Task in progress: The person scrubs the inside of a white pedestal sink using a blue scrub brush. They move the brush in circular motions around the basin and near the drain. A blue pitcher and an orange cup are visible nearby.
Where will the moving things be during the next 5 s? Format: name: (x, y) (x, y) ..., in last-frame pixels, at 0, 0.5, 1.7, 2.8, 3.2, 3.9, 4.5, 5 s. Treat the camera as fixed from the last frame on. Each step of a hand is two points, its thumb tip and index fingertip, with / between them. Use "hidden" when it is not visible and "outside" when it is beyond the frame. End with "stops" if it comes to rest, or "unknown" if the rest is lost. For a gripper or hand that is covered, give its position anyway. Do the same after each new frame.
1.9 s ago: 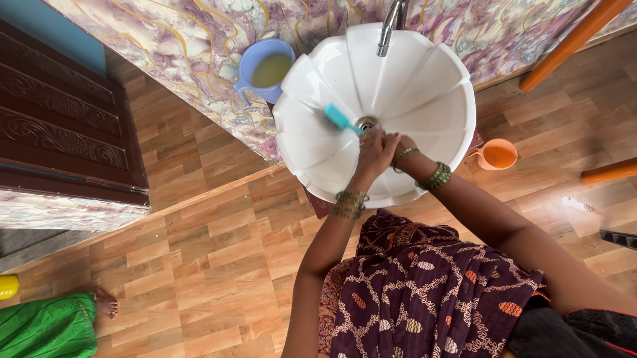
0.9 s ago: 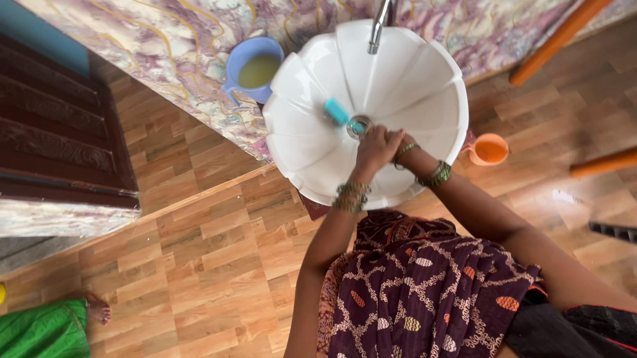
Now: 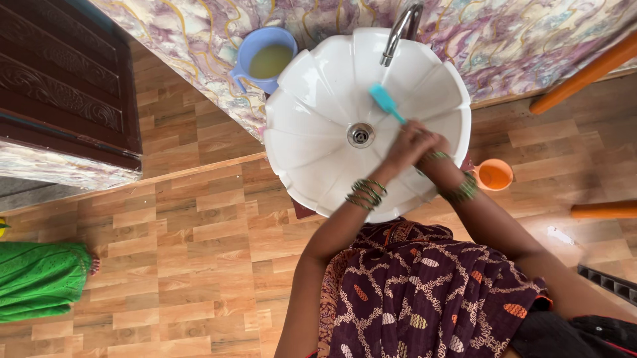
turquoise scrub brush: (387, 104) (365, 79) (394, 97) (340, 166) (318, 108) (345, 127) (397, 143) (392, 153)
left hand: (433, 139)/(426, 135) (411, 121)/(402, 109) (441, 140)/(432, 128) (412, 179)/(396, 169) (386, 132)/(371, 124) (404, 143)/(391, 150) (464, 174)/(455, 158) (453, 177)/(441, 164)
right hand: (414, 155)/(417, 148) (399, 141)/(399, 127) (413, 145)/(416, 138) (393, 191)/(387, 183) (363, 142)/(366, 139) (382, 164)/(383, 158) (440, 180)/(431, 167) (432, 187)/(436, 177)

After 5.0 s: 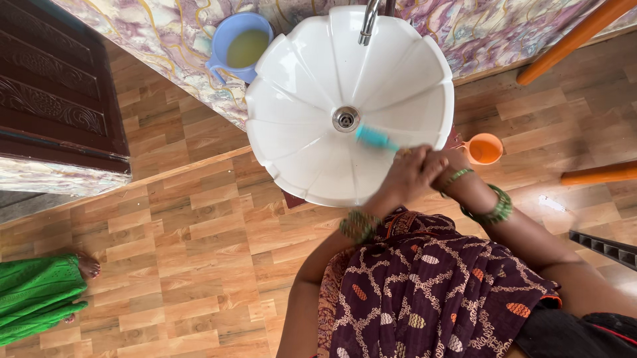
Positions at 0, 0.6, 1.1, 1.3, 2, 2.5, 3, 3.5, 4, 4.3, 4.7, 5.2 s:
turquoise scrub brush: (380, 140) (348, 127) (319, 169) (299, 145) (311, 168) (326, 135) (306, 158) (325, 129) (318, 130) (350, 97) (365, 95) (331, 143)
left hand: (446, 163)/(432, 149) (400, 140)/(392, 131) (390, 169)/(373, 174) (361, 148)/(352, 147) (381, 171)/(366, 178) (386, 148)/(377, 149) (377, 166)/(362, 173) (382, 147)/(371, 146) (386, 141)/(371, 148) (407, 124)/(395, 117) (421, 129)/(409, 120) (406, 151)/(390, 159)
right hand: (424, 172)/(427, 162) (385, 152)/(392, 148) (378, 187)/(381, 183) (351, 161)/(355, 159) (369, 188)/(369, 181) (365, 156)/(369, 151) (356, 189)/(354, 179) (361, 161)/(355, 147) (365, 163)/(369, 157) (386, 142)/(390, 135) (400, 143)/(402, 136) (381, 170)/(381, 155)

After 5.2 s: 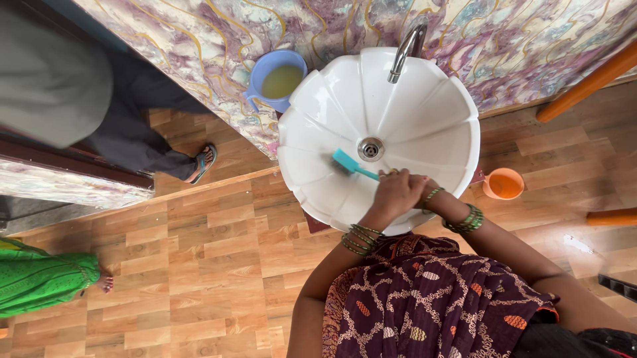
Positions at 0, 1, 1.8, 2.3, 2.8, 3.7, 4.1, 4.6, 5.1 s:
turquoise scrub brush: (352, 165) (354, 121) (389, 115) (364, 122) (346, 179) (378, 118) (354, 135) (374, 184) (377, 172)
left hand: (424, 176)/(407, 183) (409, 150)/(397, 147) (445, 144)/(435, 139) (419, 146)/(408, 143) (419, 183)/(401, 193) (429, 146)/(420, 140) (411, 148)/(401, 151) (445, 196)/(430, 199) (438, 182)/(426, 175)
right hand: (398, 193)/(399, 179) (387, 166)/(394, 163) (417, 157)/(419, 150) (397, 161)/(397, 154) (393, 205)/(395, 200) (406, 159)/(410, 152) (386, 167)/(391, 161) (422, 211)/(421, 202) (419, 194)/(426, 197)

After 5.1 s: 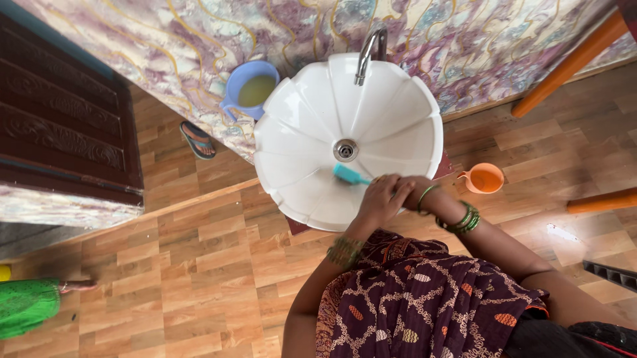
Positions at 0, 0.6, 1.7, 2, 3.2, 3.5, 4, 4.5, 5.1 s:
turquoise scrub brush: (354, 178) (343, 191) (305, 165) (330, 160) (366, 125) (327, 141) (322, 169) (362, 130) (328, 138)
left hand: (411, 184)/(401, 178) (411, 185)/(395, 191) (367, 167)/(355, 173) (380, 168)/(374, 176) (408, 151)/(403, 147) (375, 154)/(367, 156) (380, 171)/(372, 178) (412, 153)/(404, 149) (381, 152)/(370, 156)
right hand: (397, 197)/(404, 199) (401, 202)/(407, 203) (351, 188)/(355, 181) (368, 186)/(368, 176) (393, 163)/(393, 157) (364, 172)/(365, 166) (367, 193)/(363, 185) (391, 164)/(392, 155) (361, 173)/(361, 168)

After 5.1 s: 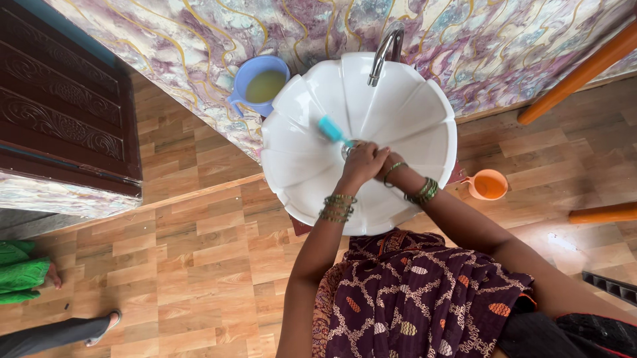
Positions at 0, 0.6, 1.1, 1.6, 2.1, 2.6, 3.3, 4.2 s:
turquoise scrub brush: (335, 133) (333, 156) (383, 125) (335, 144) (367, 189) (331, 181) (322, 154) (347, 186)
left hand: (388, 149)/(376, 153) (397, 165)/(384, 172) (428, 160)/(421, 153) (389, 158)/(377, 159) (435, 195)/(425, 200) (392, 181)/(380, 192) (377, 165)/(368, 168) (413, 193)/(399, 199)
right hand: (366, 170)/(366, 165) (375, 184)/(377, 176) (407, 170)/(409, 163) (369, 175)/(369, 170) (419, 210)/(420, 208) (380, 203)/(387, 203) (363, 182)/(361, 174) (397, 213)/(393, 208)

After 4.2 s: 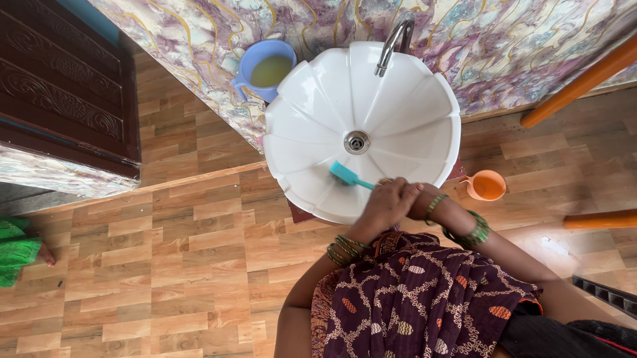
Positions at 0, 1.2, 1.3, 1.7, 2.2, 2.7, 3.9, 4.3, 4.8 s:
turquoise scrub brush: (351, 177) (334, 127) (348, 115) (402, 120) (386, 112) (329, 153) (350, 120) (332, 131) (351, 116)
left hand: (420, 187)/(404, 193) (389, 142)/(379, 138) (401, 138)/(390, 134) (452, 158)/(443, 150) (431, 144)/(423, 139) (392, 168)/(378, 163) (409, 147)/(397, 138) (398, 156)/(382, 149) (410, 152)/(396, 140)
right hand: (400, 206)/(396, 201) (374, 164)/(372, 154) (379, 158)/(377, 147) (425, 170)/(425, 156) (408, 158)/(405, 145) (372, 187)/(367, 177) (378, 157)/(371, 140) (375, 169)/(368, 158) (381, 159)/(374, 142)

